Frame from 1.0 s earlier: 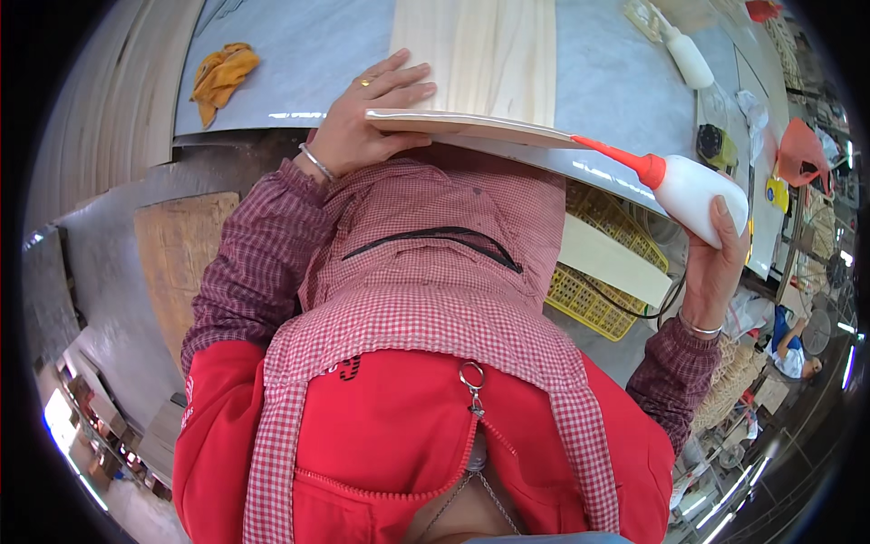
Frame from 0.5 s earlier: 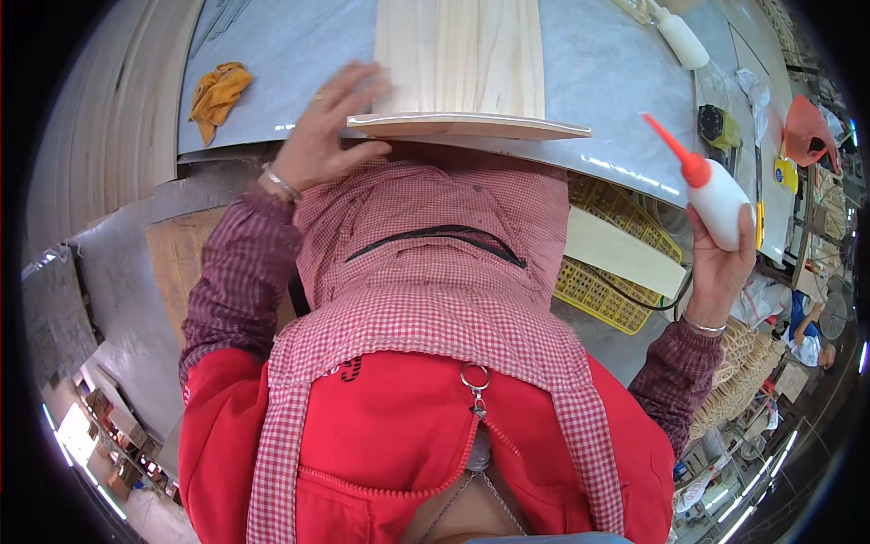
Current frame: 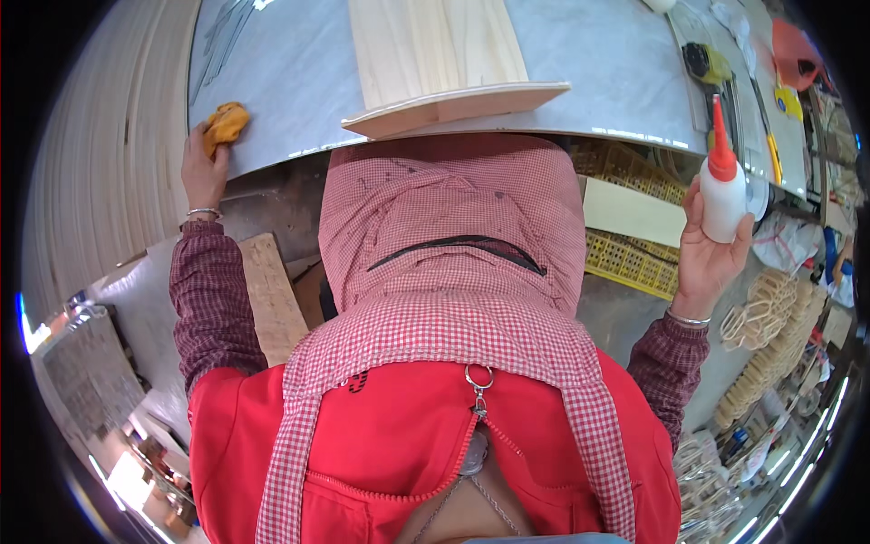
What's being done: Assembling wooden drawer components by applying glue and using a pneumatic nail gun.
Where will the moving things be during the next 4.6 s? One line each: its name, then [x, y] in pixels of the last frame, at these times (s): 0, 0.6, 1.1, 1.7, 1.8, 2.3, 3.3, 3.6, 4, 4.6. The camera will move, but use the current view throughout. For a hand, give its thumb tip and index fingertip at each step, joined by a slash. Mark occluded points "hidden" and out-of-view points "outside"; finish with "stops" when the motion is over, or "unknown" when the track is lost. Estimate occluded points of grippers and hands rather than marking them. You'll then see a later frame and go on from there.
white glue bottle with red nozzle: [722, 192] [649, 232] [649, 219] [660, 259] [660, 260] [656, 253] [651, 260] [648, 258] [646, 256] [638, 265]
orange cloth rag: [226, 124] [614, 180] [598, 189] [621, 236] [620, 239] [619, 239] [619, 211] [602, 209] [597, 217] [576, 228]
left hand: [218, 143]/[207, 124] [573, 203]/[584, 160] [590, 170]/[580, 181] [618, 198]/[603, 205] [612, 209]/[600, 208] [617, 208]/[609, 204] [601, 203]/[601, 196] [584, 189]/[584, 189] [582, 192]/[582, 195] [564, 203]/[561, 208]
right hand: [744, 218]/[722, 178] [676, 243]/[671, 215] [649, 235]/[675, 219] [672, 265]/[667, 257] [672, 268]/[668, 259] [669, 264]/[663, 253] [668, 270]/[660, 262] [663, 266]/[656, 259] [652, 265]/[662, 258] [629, 285]/[663, 258]

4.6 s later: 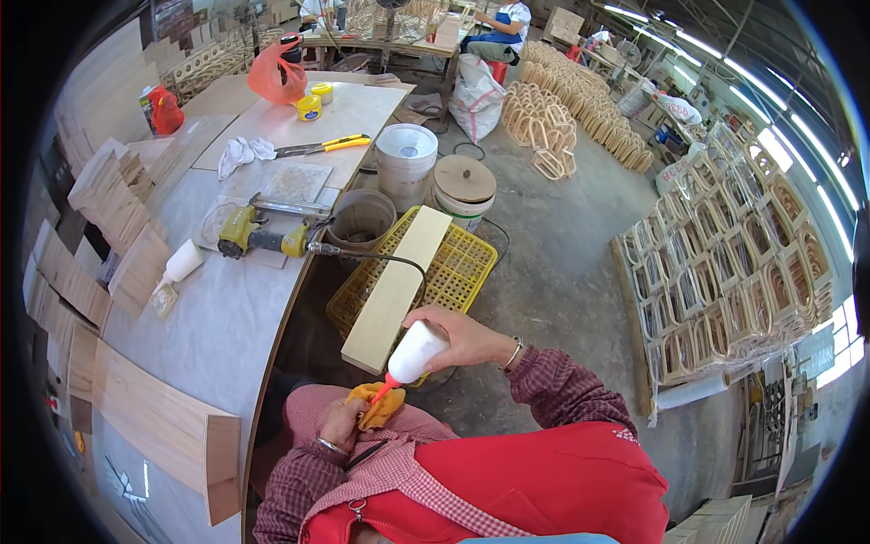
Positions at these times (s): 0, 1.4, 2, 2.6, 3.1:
white glue bottle with red nozzle: [413, 355] [403, 346] [395, 352] [395, 350] hidden
orange cloth rag: [377, 404] [347, 385] [350, 374] [347, 374] [345, 381]
left hand: [363, 399]/[370, 401] [356, 382]/[362, 385] [360, 382]/[358, 385] [353, 375]/[357, 380] [347, 373]/[355, 381]
right hand: [432, 365]/[410, 326] [428, 356]/[397, 312] [423, 359]/[391, 330] [421, 358]/[391, 328] unknown

